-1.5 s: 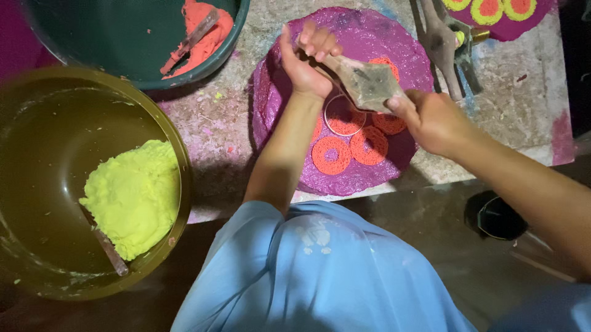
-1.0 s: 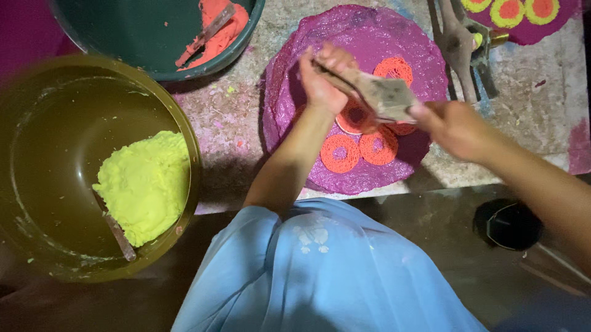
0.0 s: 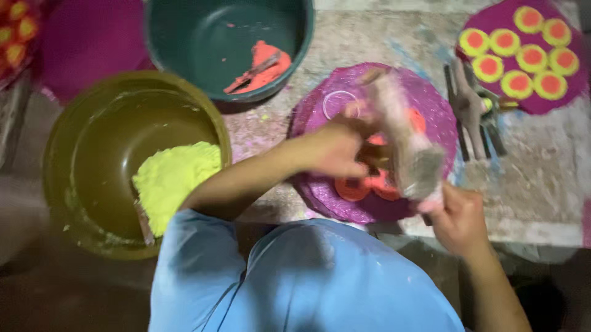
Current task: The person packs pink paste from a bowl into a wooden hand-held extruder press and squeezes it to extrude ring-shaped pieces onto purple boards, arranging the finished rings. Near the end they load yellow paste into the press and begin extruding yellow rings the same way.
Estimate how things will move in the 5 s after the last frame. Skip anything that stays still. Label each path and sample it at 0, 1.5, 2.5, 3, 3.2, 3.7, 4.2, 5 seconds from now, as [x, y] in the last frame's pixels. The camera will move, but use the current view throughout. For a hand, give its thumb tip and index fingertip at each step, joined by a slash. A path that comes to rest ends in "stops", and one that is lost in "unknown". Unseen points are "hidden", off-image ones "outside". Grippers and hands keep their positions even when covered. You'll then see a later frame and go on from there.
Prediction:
wooden extruder press with pink paste residue: [409, 152] [199, 68] [186, 68] [191, 55] [196, 61] [205, 64] [206, 56] [243, 53]
flat spatula with pink paste residue: [254, 71] [254, 71] [254, 71] [261, 73] [265, 77] [274, 86] [284, 95] [287, 41]
lump of pink paste: [265, 67] [265, 67] [265, 67] [267, 88] [270, 85] [272, 85] [271, 83] [258, 73]
left hand: [361, 173]/[387, 131] [215, 88]/[215, 83] [203, 81]/[202, 82] [213, 55]/[196, 38] [221, 57]/[213, 51] [203, 56]/[201, 37] [224, 54]/[198, 35] [239, 72]/[240, 45]
right hand: [418, 205]/[423, 199] [221, 47]/[213, 26] [238, 61]/outside [273, 73]/[268, 63] [280, 51]/[284, 46] [296, 71]/[290, 71] [289, 95]/[283, 95] [297, 43]/[298, 43]

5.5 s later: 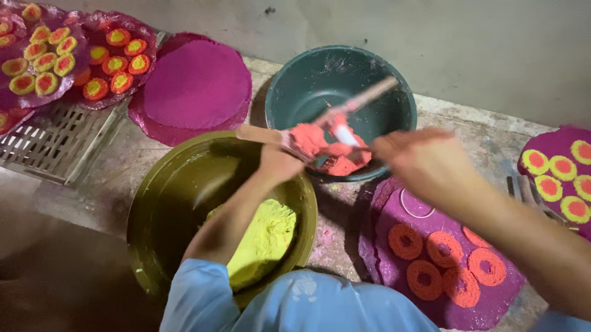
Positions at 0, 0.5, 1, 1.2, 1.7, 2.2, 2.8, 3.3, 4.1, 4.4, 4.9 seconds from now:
wooden extruder press with pink paste residue: [314, 136] [317, 125] [316, 121] [318, 121] [304, 113] [311, 106] [319, 116] [376, 233] [548, 285] [578, 297] [557, 290]
white plastic guide ring: [417, 201] [417, 201] [417, 201] [417, 201] [417, 201] [417, 201] [417, 201] [417, 201] [417, 201] [417, 201] [397, 244]
flat spatula with pink paste residue: [356, 150] [348, 136] [347, 134] [358, 117] [362, 123] [353, 122] [346, 149] stops
round purple plastic-covered board: [443, 249] [443, 249] [443, 249] [443, 249] [443, 249] [443, 249] [443, 249] [443, 249] [437, 238] [437, 239] [446, 242]
left hand: [315, 150]/[314, 143] [317, 135]/[320, 117] [309, 119]/[317, 105] [320, 124]/[320, 104] [318, 123]/[316, 108] [323, 116]/[298, 77] [324, 143]/[331, 139] [357, 214]/[368, 212] [405, 204]/[396, 174] [376, 211]/[357, 193] [386, 265]/[394, 256]
right hand: [386, 160]/[381, 150] [379, 144]/[376, 135] [375, 144]/[375, 136] [385, 130]/[389, 123] [380, 142]/[378, 131] [359, 146]/[355, 131] [378, 139]/[380, 112] [439, 266]/[470, 242] outside/[502, 293] outside/[519, 303] outside/[503, 298]

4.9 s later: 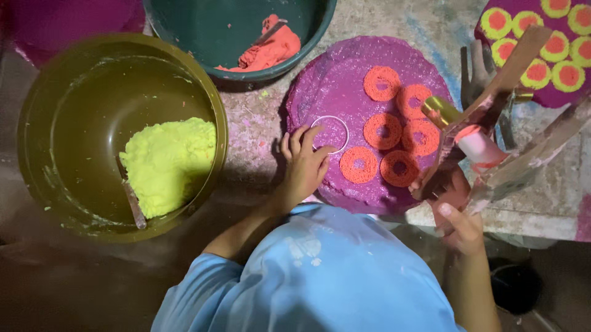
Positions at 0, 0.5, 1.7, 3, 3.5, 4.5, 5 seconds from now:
wooden extruder press with pink paste residue: [485, 149] [359, 166] [369, 121] [482, 133] [503, 153] [356, 113] [364, 108]
left hand: [328, 162]/[334, 150] [291, 95]/[335, 68] [297, 72]/[311, 66] [330, 156]/[340, 102] [328, 90]/[317, 56] [272, 58]/[294, 69] [289, 55]/[307, 66]
right hand: [439, 209]/[434, 170] [424, 185]/[371, 202] [398, 140]/[403, 177] [529, 181]/[455, 159] [537, 206]/[462, 175] [388, 129]/[394, 163] [387, 124]/[393, 135]

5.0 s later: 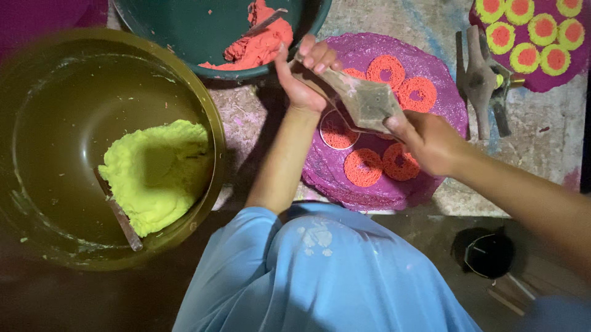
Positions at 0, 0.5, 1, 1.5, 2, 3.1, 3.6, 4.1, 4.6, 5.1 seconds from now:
wooden extruder press with pink paste residue: [368, 104] [364, 113] [412, 26] [426, 7] [422, 21] stops
grey wooden extruder press with yellow paste residue: [484, 82] [484, 82] [484, 82] [484, 82] [487, 83] [382, 101] [367, 99] [407, 152] [402, 148] [445, 153]
white plastic guide ring: [339, 131] [339, 131] [339, 131] [327, 125] [255, 170] [259, 161] stops
left hand: [281, 45]/[301, 58] [277, 57]/[297, 67] [336, 136]/[323, 81] [328, 153]/[307, 103] [272, 171]/[244, 149] [287, 21]/[316, 36] [280, 22]/[305, 40] [327, 75]/[345, 91] [330, 67]/[348, 87] [381, 69]/[392, 87]
right hand: [391, 119]/[393, 128] [388, 123]/[395, 143] [422, 61]/[426, 67] [411, 16]/[440, 13] [468, 102]/[534, 77] [413, 115]/[407, 151] [391, 117]/[392, 143] [430, 169]/[423, 196] [421, 165]/[409, 176] [459, 175]/[451, 192]

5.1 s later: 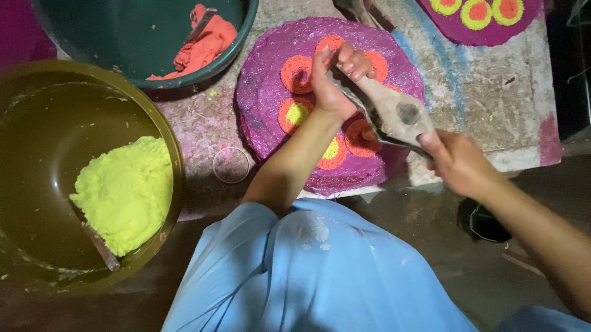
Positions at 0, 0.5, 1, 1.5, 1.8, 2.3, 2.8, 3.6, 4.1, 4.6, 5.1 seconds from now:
grey wooden extruder press with yellow paste residue: [398, 115] [388, 96] [372, 74] [329, 41] [314, 38] [287, 28] [229, 217] [12, 183] outside outside outside
flat spatula with yellow paste residue: [97, 242] [97, 242] [97, 242] [97, 242] [97, 242] [97, 242] [97, 242] [97, 242] [106, 172] [111, 189] [118, 210]
lump of yellow paste: [126, 194] [126, 194] [126, 194] [126, 194] [126, 194] [126, 194] [126, 194] [126, 194] [140, 175] [123, 183] [47, 209]
left hand: [325, 45]/[339, 62] [319, 19]/[333, 37] outside/[318, 14] outside outside [154, 6]/outside [213, 214]/[221, 179] [64, 206]/[88, 209] [28, 204]/outside [21, 203]/outside [12, 202]/outside
right hand: [424, 137]/[423, 156] [415, 115]/[414, 143] [398, 89]/[403, 114] [364, 60]/[366, 78] [344, 53]/[347, 56] [323, 57]/[320, 57] [224, 233]/[207, 178] [20, 124]/outside [130, 168]/[137, 156] [128, 151]/[127, 147] [153, 193]/[152, 189]

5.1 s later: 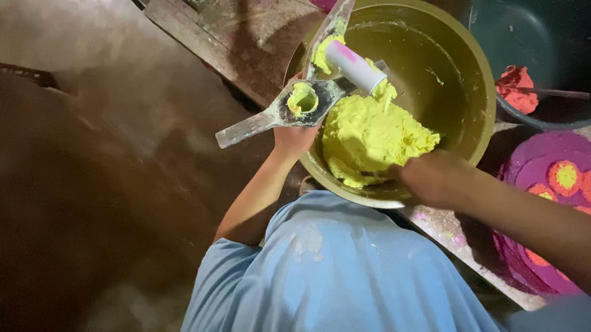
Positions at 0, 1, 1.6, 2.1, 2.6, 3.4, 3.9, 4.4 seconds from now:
grey wooden extruder press with yellow paste residue: [307, 94] [359, 111] [355, 59] [343, 49] [357, 88] [344, 98] [339, 52] [324, 31]
flat spatula with yellow paste residue: [380, 173] [418, 137] [413, 98] [471, 92] [434, 112] [402, 119] [395, 104] [384, 151]
lump of yellow paste: [374, 140] [395, 149] stops
left hand: [327, 104]/[313, 79] [347, 120]/[355, 93] [359, 83]/[351, 35] [343, 88]/[345, 76] [353, 89]/[355, 51] [333, 110]/[339, 70] [351, 73]/[340, 24] [336, 82]/[339, 70]
right hand: [410, 184]/[397, 175] [445, 159]/[429, 136] [412, 133]/[412, 106] [465, 131]/[473, 98] [438, 120]/[429, 108] [415, 143]/[397, 119] [398, 135]/[395, 104] [420, 143]/[400, 106]

